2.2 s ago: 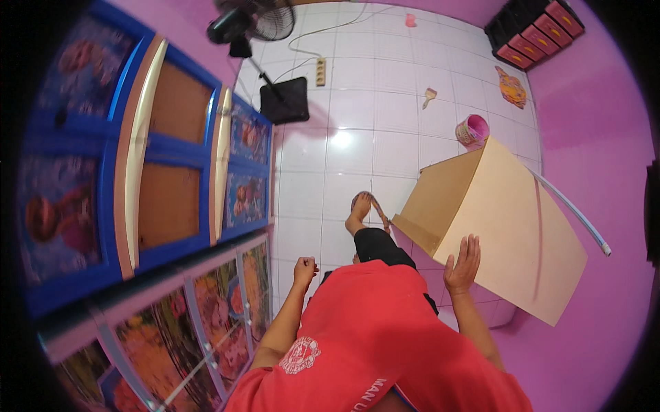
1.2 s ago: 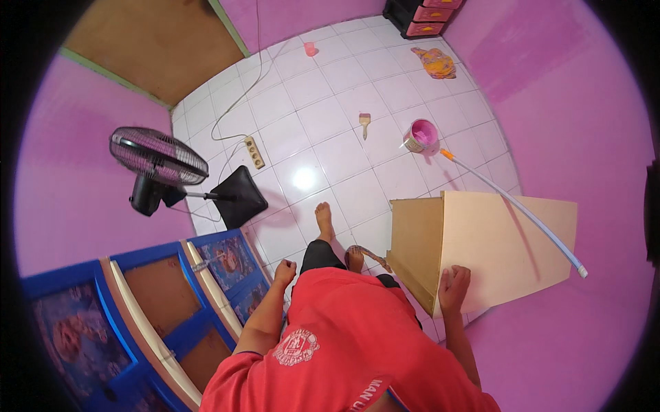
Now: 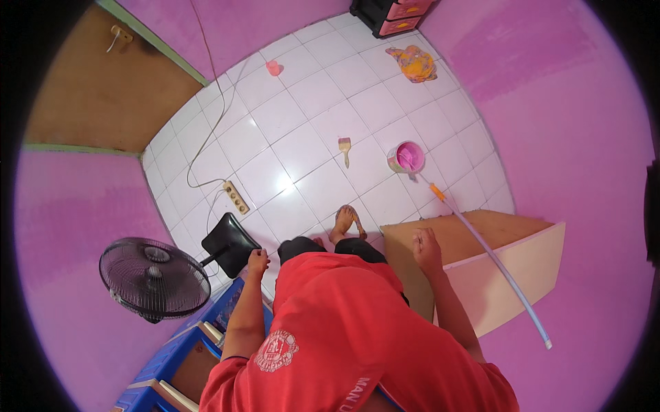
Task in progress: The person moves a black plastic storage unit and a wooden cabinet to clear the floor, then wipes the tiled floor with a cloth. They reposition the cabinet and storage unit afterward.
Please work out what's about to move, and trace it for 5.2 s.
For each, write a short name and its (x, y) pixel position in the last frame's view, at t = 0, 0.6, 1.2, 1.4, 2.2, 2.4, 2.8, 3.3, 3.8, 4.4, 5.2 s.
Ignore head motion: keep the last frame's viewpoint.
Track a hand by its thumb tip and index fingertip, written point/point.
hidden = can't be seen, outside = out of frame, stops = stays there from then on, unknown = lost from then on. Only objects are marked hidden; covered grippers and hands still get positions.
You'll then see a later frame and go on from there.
left hand: (265, 248)/(265, 251) (280, 203)/(279, 210) (267, 170)/(268, 176) (262, 187)/(264, 194) (265, 169)/(266, 176) (268, 174)/(269, 181) (280, 166)/(280, 176) (326, 71)/(322, 78) (334, 71)/(331, 80) (328, 64)/(325, 72) (336, 70)/(337, 79)
right hand: (418, 237)/(419, 233) (421, 203)/(422, 201) (403, 137)/(404, 137) (397, 135)/(398, 135) (403, 136)/(405, 138) (408, 134)/(410, 135) (421, 124)/(423, 126) (453, 108)/(453, 112) (459, 92)/(460, 99) (452, 57)/(452, 63) (428, 23)/(429, 27)

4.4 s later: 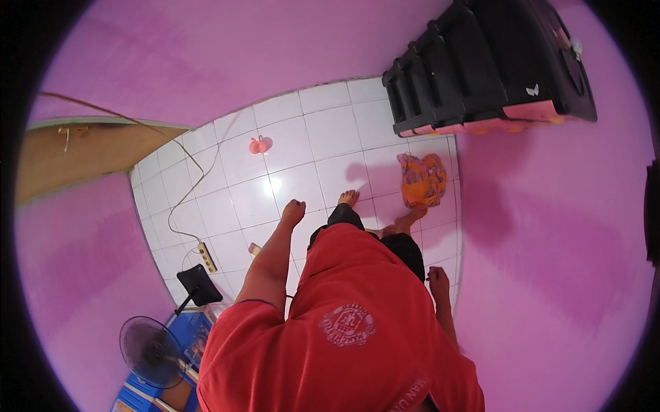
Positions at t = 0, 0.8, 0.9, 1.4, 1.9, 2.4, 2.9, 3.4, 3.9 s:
small pink plastic cup: (258, 146) (258, 146) (258, 146) (258, 146) (258, 146) (258, 146) (258, 146) (264, 148) (297, 233)
left hand: (303, 202)/(298, 206) (306, 220)/(306, 226) (306, 223)/(308, 229) (309, 234)/(311, 240) (270, 230)/(277, 231) (279, 212)/(286, 216) (320, 188)/(326, 193) (323, 203)/(329, 207) (327, 219)/(333, 222)
right hand: (432, 269)/(431, 269) (445, 202)/(445, 203) (445, 194)/(445, 195) (426, 137)/(426, 138) (335, 103)/(341, 102) (295, 102)/(300, 102) (254, 135)/(249, 134) (260, 143)/(260, 140) (293, 227)/(293, 223)

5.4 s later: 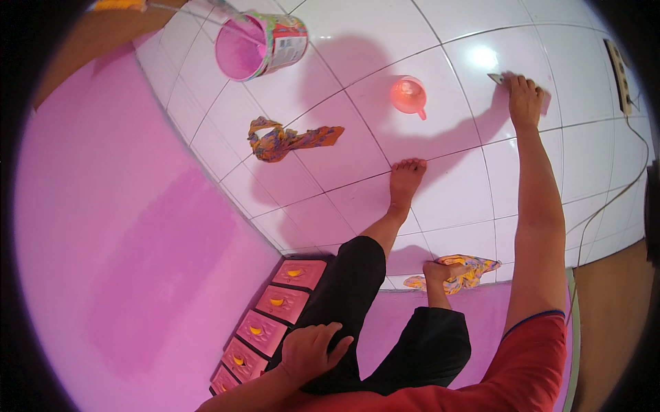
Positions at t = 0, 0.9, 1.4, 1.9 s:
wooden-handled paintbrush: (521, 88) (271, 130) stops
power strip's long extension cord: (588, 221) (588, 221) (588, 221) (561, 323)
left hand: (348, 339)/(336, 329) (356, 338)/(344, 328) (374, 340)/(361, 329) (426, 343)/(413, 329)
right hand: (515, 86)/(513, 77) (364, 196)/(374, 185) (494, 357)/(495, 357) outside/(548, 410)

